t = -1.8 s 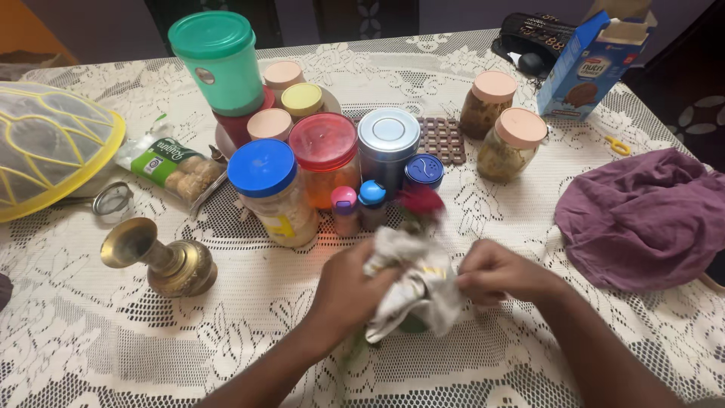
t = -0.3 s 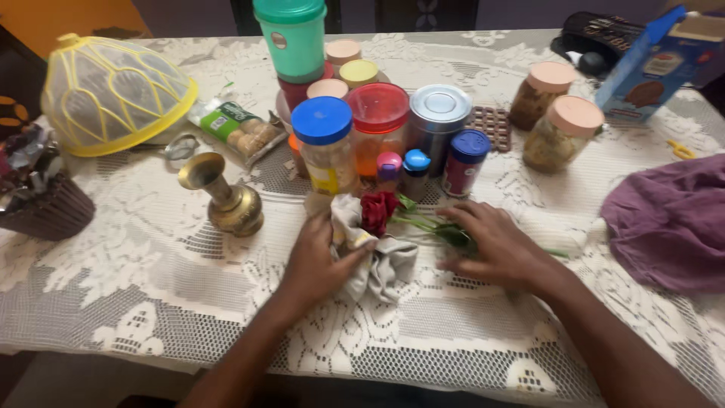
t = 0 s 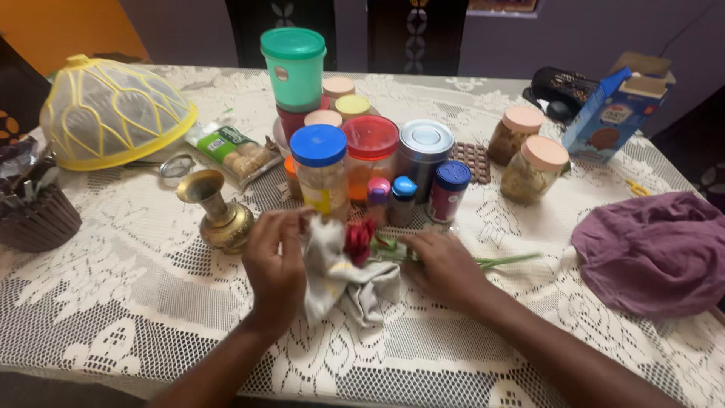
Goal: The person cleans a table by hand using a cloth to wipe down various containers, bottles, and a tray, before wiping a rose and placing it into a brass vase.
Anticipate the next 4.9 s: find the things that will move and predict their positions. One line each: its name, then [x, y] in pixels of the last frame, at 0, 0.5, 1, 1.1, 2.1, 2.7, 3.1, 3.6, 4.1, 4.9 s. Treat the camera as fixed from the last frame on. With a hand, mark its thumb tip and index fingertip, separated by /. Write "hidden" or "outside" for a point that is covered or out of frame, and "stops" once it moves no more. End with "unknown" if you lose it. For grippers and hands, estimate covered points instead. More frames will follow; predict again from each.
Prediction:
white cloth with yellow stripe: [340, 279] [335, 277] [229, 261] [225, 272] [330, 303] [321, 294] [319, 288] [321, 284] [319, 286] [317, 295]
red rose with green stem: [394, 247] [399, 239] [415, 235] [414, 236] [482, 260] [411, 247] [414, 249] [481, 250] [486, 255] [420, 245]
left hand: [303, 217]/[312, 212] [301, 268]/[298, 269] [182, 215]/[188, 206] [182, 191]/[192, 182] [383, 225]/[379, 238] [372, 239]/[387, 226] [371, 230]/[380, 225] [371, 226]/[384, 231] [372, 229]/[383, 230] [372, 248]/[385, 240]
right hand: [404, 268]/[401, 240] [412, 256]/[409, 243] [420, 251]/[422, 239] [417, 253]/[420, 240] [410, 280]/[407, 268] [417, 250]/[419, 244] [420, 250]/[420, 241] [414, 259]/[412, 247] [410, 259]/[411, 250] [419, 249]/[422, 243]

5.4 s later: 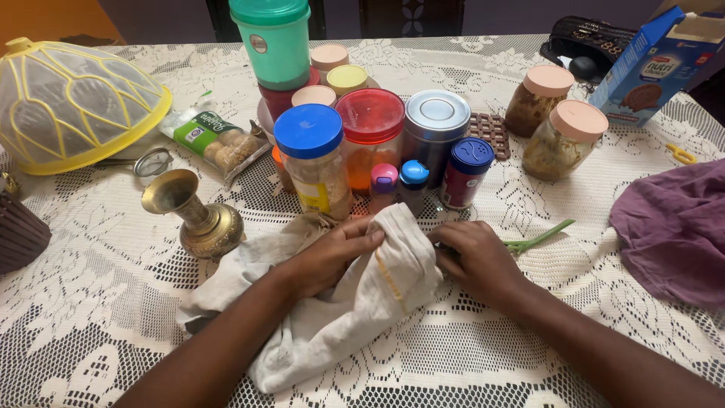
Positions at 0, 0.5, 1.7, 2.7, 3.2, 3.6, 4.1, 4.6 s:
white cloth with yellow stripe: [323, 312] [323, 311] [335, 291] [273, 281] [275, 281] stops
red rose with green stem: [515, 245] [510, 245] [419, 243] [423, 253] [422, 249] [411, 241] [408, 240] [411, 254]
left hand: [379, 237]/[399, 230] [380, 243]/[394, 255] [351, 211]/[361, 204] [397, 245]/[385, 247] [397, 247]/[398, 237] [351, 212]/[364, 216] [415, 286]/[392, 213] [383, 234]/[389, 231]
right hand: [435, 256]/[430, 240] [428, 260]/[427, 247] [426, 258]/[427, 251] [424, 260]/[425, 254] [429, 254]/[426, 243] [425, 254]/[424, 246] [428, 252]/[426, 242] [422, 265]/[421, 258]

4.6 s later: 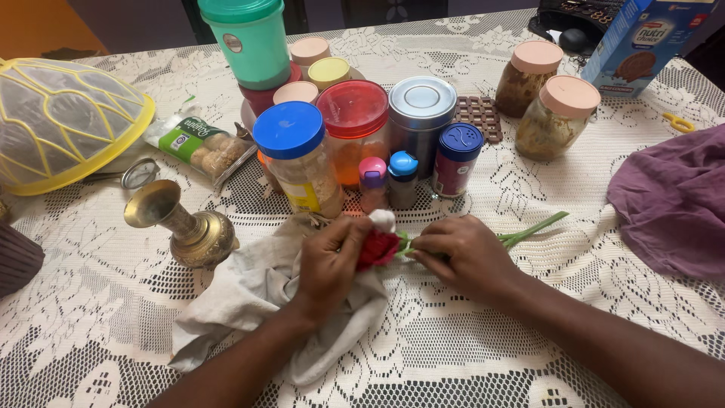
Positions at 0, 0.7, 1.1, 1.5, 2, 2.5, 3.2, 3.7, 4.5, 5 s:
white cloth with yellow stripe: [270, 286] [267, 287] [274, 277] [272, 278] [311, 312] [273, 281] [309, 313] [308, 315] [305, 316] [269, 286]
red rose with green stem: [402, 246] [393, 263] [390, 279] [379, 296] [391, 281] [380, 313] [386, 300] [387, 300] [390, 312] [385, 314]
left hand: [370, 229]/[377, 225] [363, 239]/[387, 209] [376, 233]/[398, 235] [395, 255]/[391, 237] [331, 206]/[346, 203] [395, 268]/[396, 250] [380, 266]/[405, 232] [374, 259]/[401, 235] [375, 269]/[399, 247] [397, 270]/[396, 248]
right hand: [414, 257]/[413, 250] [417, 263]/[413, 251] [419, 268]/[417, 257] [416, 271]/[413, 262] [418, 269]/[410, 255] [413, 282]/[399, 262] [423, 273]/[411, 260] [423, 275]/[409, 259] [425, 278]/[406, 263] [420, 285]/[405, 269]

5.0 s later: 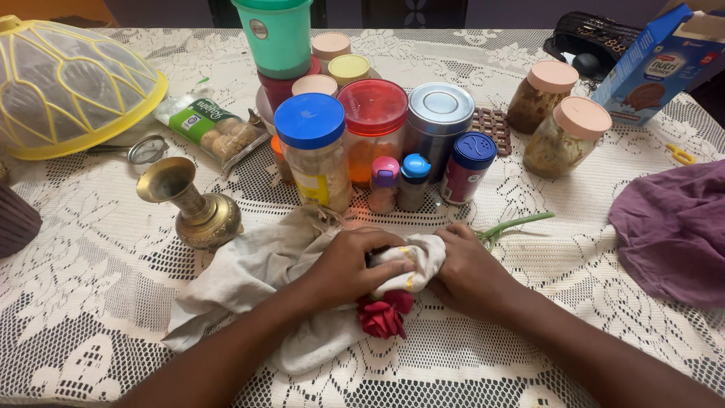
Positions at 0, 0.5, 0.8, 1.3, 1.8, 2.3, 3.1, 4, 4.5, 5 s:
red rose with green stem: [387, 311] [384, 304] [384, 308] [384, 290] [383, 313] [374, 313] [399, 276] [381, 308] [392, 285] [385, 301]
left hand: [405, 268]/[405, 247] [396, 249]/[396, 236] [405, 269]/[405, 242] [389, 245]/[390, 232] [398, 266]/[406, 242] [398, 247]/[396, 244] [330, 210]/[345, 212] [409, 257]/[410, 241] [381, 232]/[384, 225] [410, 263]/[405, 245]

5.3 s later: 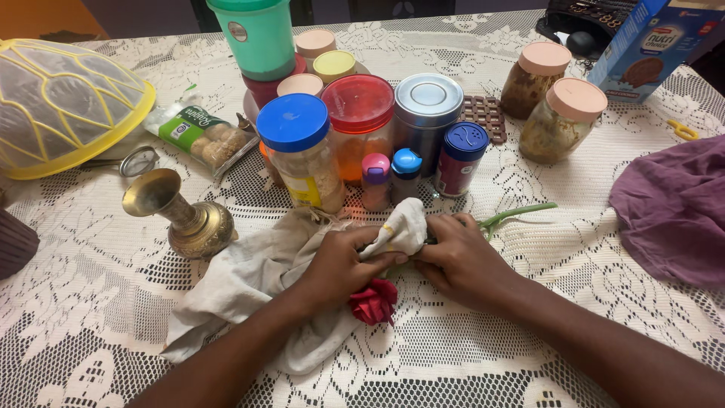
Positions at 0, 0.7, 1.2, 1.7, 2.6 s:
red rose with green stem: [378, 297] [378, 291] [395, 269] [405, 289] [365, 202]
left hand: [400, 262]/[398, 243] [391, 246]/[385, 237] [339, 198]/[358, 188] [396, 276]/[411, 249] [353, 221]/[366, 210]
right hand: [421, 271]/[414, 260] [417, 270]/[409, 258] [418, 264]/[415, 252] [411, 280]/[403, 259] [429, 234]/[433, 212]

